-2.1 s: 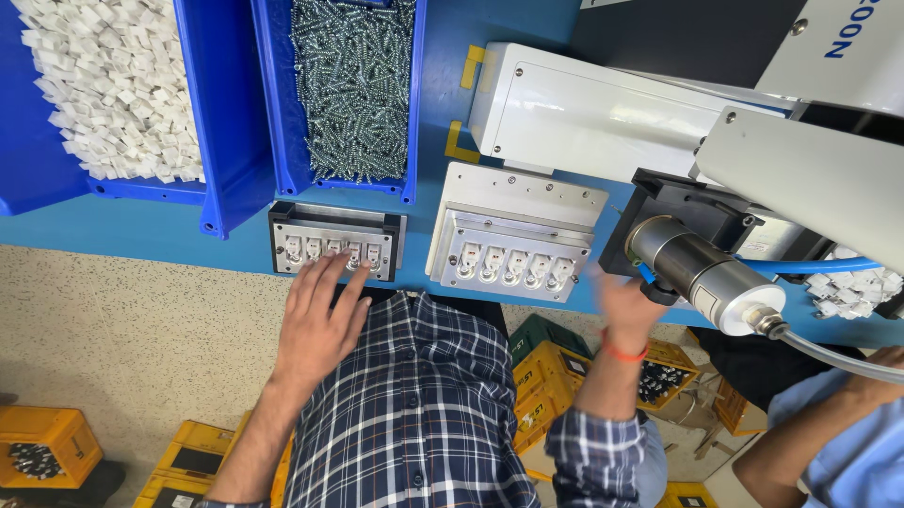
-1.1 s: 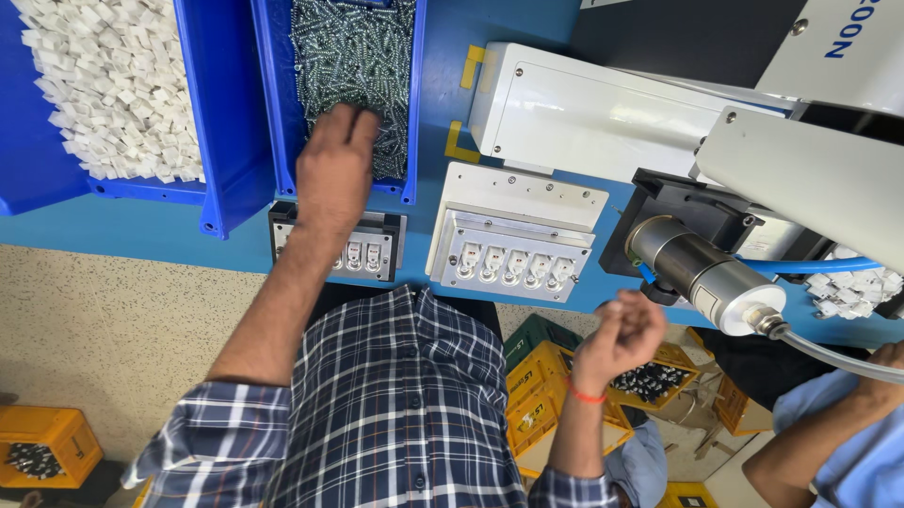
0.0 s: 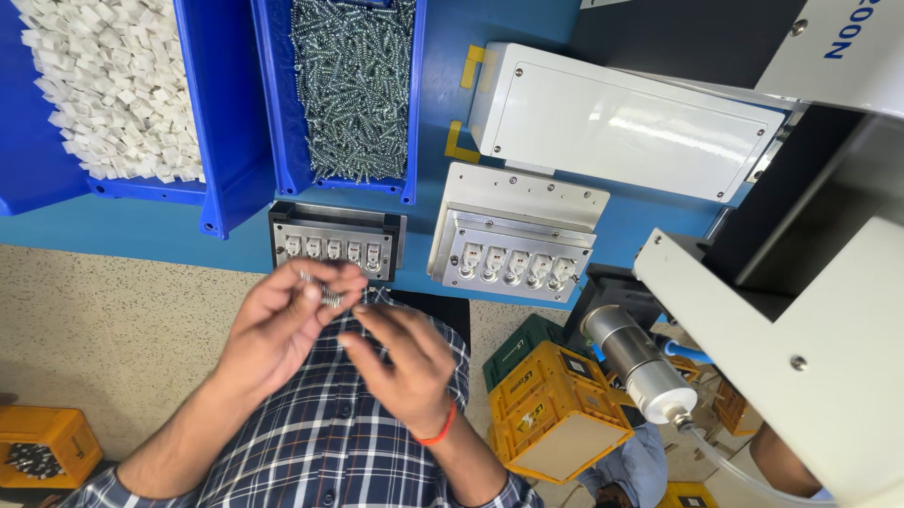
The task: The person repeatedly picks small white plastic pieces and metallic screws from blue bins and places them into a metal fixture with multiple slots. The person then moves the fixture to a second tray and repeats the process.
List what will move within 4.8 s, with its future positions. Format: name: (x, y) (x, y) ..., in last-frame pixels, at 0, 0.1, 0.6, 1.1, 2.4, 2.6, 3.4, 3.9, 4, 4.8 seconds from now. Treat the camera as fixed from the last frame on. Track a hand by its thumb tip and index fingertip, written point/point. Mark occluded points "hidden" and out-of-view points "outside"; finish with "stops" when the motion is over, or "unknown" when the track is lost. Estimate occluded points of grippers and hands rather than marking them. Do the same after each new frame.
bunch of metal screws: (323, 292) (319, 308) (292, 323) (295, 312) (322, 297) (327, 294) (306, 299) (266, 275) (260, 272) (281, 280)
left hand: (314, 288)/(334, 273) (307, 304)/(329, 290) (292, 332)/(306, 300) (301, 325)/(313, 310) (328, 304)/(338, 302) (327, 301)/(341, 291) (308, 305)/(319, 272) (272, 280)/(282, 257) (264, 279)/(268, 257) (266, 282)/(272, 265)
right hand: (342, 338)/(361, 313) (328, 330)/(342, 308) (293, 342)/(310, 316) (306, 336)/(307, 316) (339, 310)/(336, 294) (341, 305)/(345, 298) (310, 307)/(313, 288) (333, 274)/(336, 268) (333, 271)/(338, 266) (313, 288)/(308, 273)

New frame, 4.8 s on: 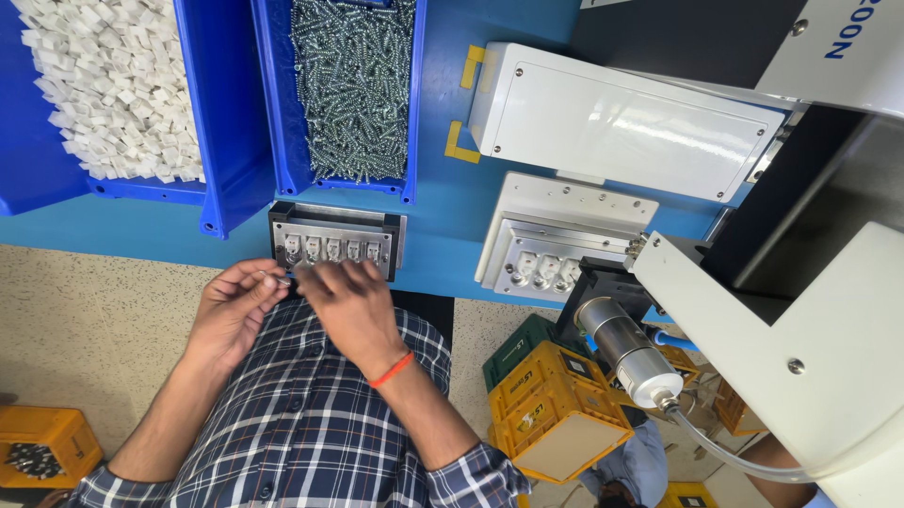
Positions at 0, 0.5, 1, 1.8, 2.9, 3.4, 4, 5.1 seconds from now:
handful of small white plastic pieces: hidden hidden hidden hidden (65, 97) (227, 290) (91, 136) (288, 289)
left hand: (267, 281)/(272, 265) (271, 280)/(269, 258) (266, 282)/(240, 257) (188, 243)/(177, 241) (18, 84)/(62, 110) (224, 287)/(241, 279) (47, 104)/(89, 101) (279, 279)/(294, 279)
right hand: (314, 287)/(309, 272) (302, 286)/(308, 275) (304, 271)/(301, 256) (297, 259)/(295, 253) (318, 310)/(334, 298) (226, 313)/(237, 290) (356, 276)/(354, 262) (353, 275)/(363, 258)

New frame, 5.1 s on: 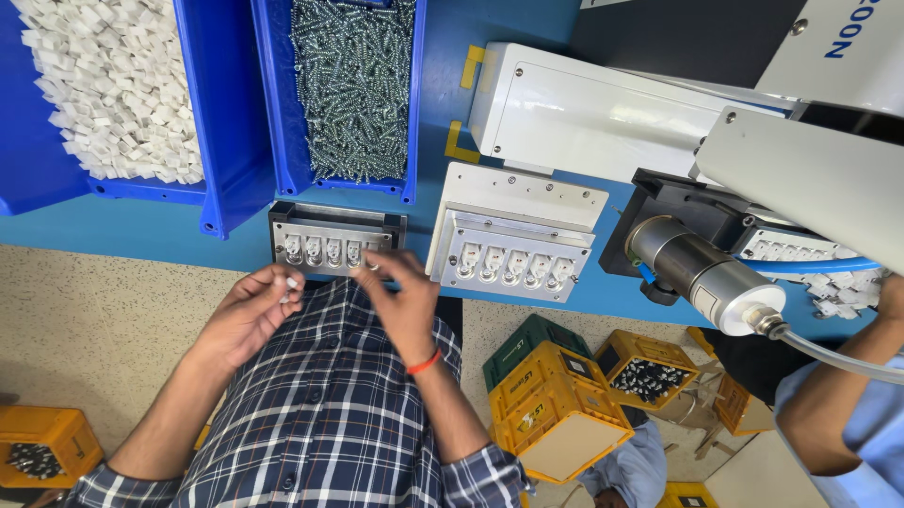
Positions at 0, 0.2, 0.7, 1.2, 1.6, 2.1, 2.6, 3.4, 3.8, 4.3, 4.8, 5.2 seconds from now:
handful of small white plastic pieces: (290, 288) (305, 287) (305, 278) (275, 284) (280, 287) (280, 284) (266, 291) (270, 296) (263, 291) (240, 282) (239, 282) (218, 265)
left hand: (280, 278)/(295, 278) (302, 288)/(314, 279) (300, 277)/(314, 261) (267, 270)/(287, 268) (275, 276)/(290, 273) (295, 290)/(302, 281) (260, 270)/(283, 260) (258, 280)/(279, 277) (261, 294)/(281, 274) (225, 274)/(246, 270) (236, 284)/(256, 263) (224, 268)/(241, 245)
right hand: (355, 274)/(364, 257) (314, 299)/(317, 275) (341, 274)/(337, 266) (352, 255)/(351, 247) (351, 248)/(350, 241) (309, 300)/(301, 279) (337, 258)/(336, 249) (277, 300)/(274, 283) (318, 254)/(315, 243) (313, 251)/(310, 247) (260, 297)/(257, 275) (262, 280)/(259, 265)

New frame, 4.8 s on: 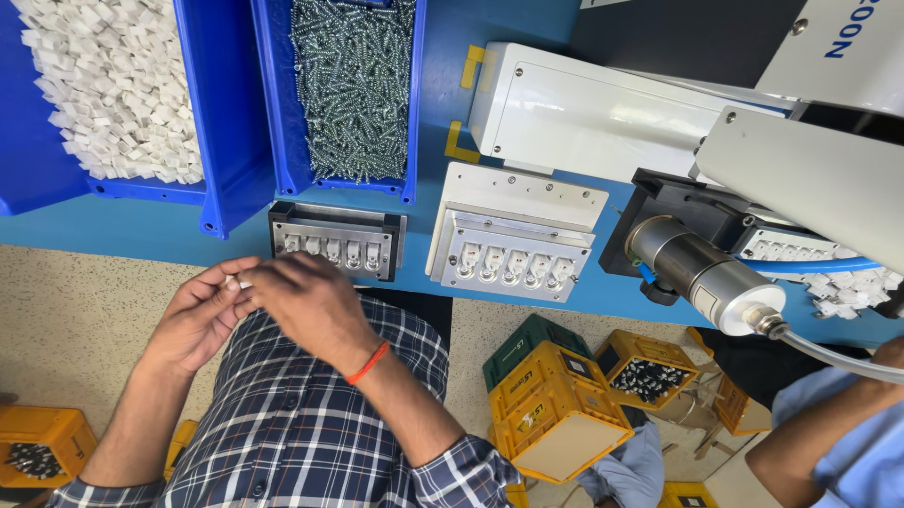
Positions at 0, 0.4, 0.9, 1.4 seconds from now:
handful of small white plastic pieces: (236, 282) (215, 265) hidden hidden
small white plastic piece: hidden (258, 272) (283, 263) (292, 250)
left hand: (233, 284)/(253, 264) (221, 269)/(238, 246) (149, 224)/(141, 219) (226, 268)/(231, 258)
right hand: (256, 298)/(254, 276) (259, 280)/(256, 266) (276, 276)/(276, 253) (297, 257)/(294, 245)

